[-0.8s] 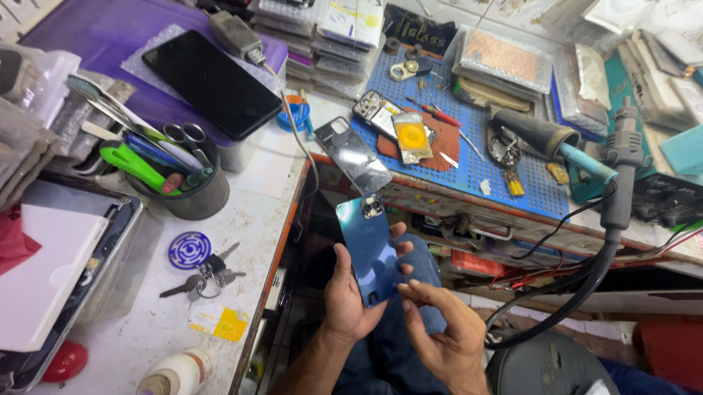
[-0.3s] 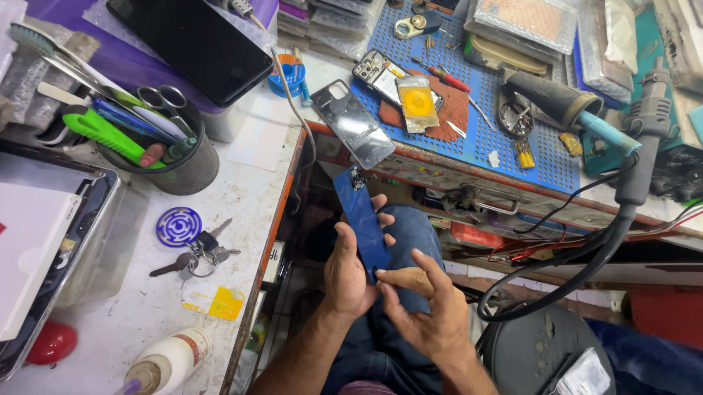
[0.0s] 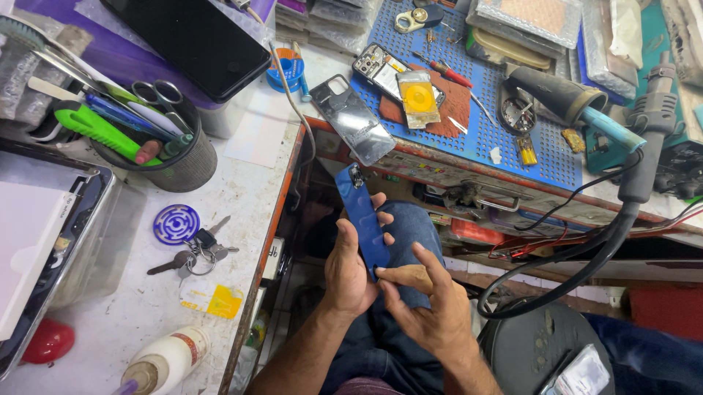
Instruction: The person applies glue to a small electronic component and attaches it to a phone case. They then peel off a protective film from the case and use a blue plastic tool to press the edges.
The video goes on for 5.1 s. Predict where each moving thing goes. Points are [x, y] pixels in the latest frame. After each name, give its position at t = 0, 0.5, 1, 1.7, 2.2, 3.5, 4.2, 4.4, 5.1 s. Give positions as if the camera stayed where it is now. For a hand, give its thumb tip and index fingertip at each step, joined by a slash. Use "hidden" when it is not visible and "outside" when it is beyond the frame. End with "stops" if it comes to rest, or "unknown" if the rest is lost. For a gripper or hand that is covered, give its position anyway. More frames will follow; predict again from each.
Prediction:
black phone back panel: [364, 222] [364, 222] [363, 221] [364, 222] [366, 224] [366, 226] [397, 246] [403, 244] [416, 257]
blue protective film: [364, 222] [364, 222] [363, 221] [364, 222] [366, 224] [366, 224] [408, 225] [423, 224] [474, 200]
left hand: [336, 222]/[374, 197] [339, 222]/[373, 198] [350, 232]/[362, 193] [352, 234]/[363, 194] [356, 237]/[368, 197] [359, 238]/[361, 195] [370, 227]/[419, 216] [376, 231]/[419, 221] [383, 237]/[437, 232]
right hand: [385, 282]/[423, 243] [385, 282]/[420, 239] [385, 285]/[414, 241] [386, 285]/[417, 241] [388, 284]/[419, 242] [386, 287]/[421, 262] [451, 241]/[485, 232] [478, 226]/[510, 218] [543, 161]/[592, 141]

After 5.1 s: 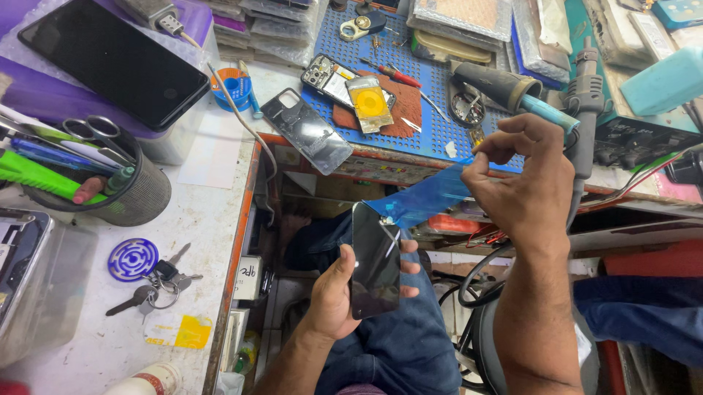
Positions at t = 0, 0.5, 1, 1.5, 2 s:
black phone back panel: [376, 260] [369, 257] [369, 257] [375, 242] [375, 255]
blue protective film: [423, 197] [421, 201] [413, 205] [411, 239] [417, 241]
left hand: [340, 245]/[395, 232] [335, 246]/[388, 230] [347, 253]/[384, 229] [368, 268]/[380, 223] [362, 272]/[386, 234]
right hand: [480, 152]/[517, 129] [475, 180]/[475, 170] [420, 227]/[457, 219] [390, 242]/[414, 221] [417, 206]/[423, 182]

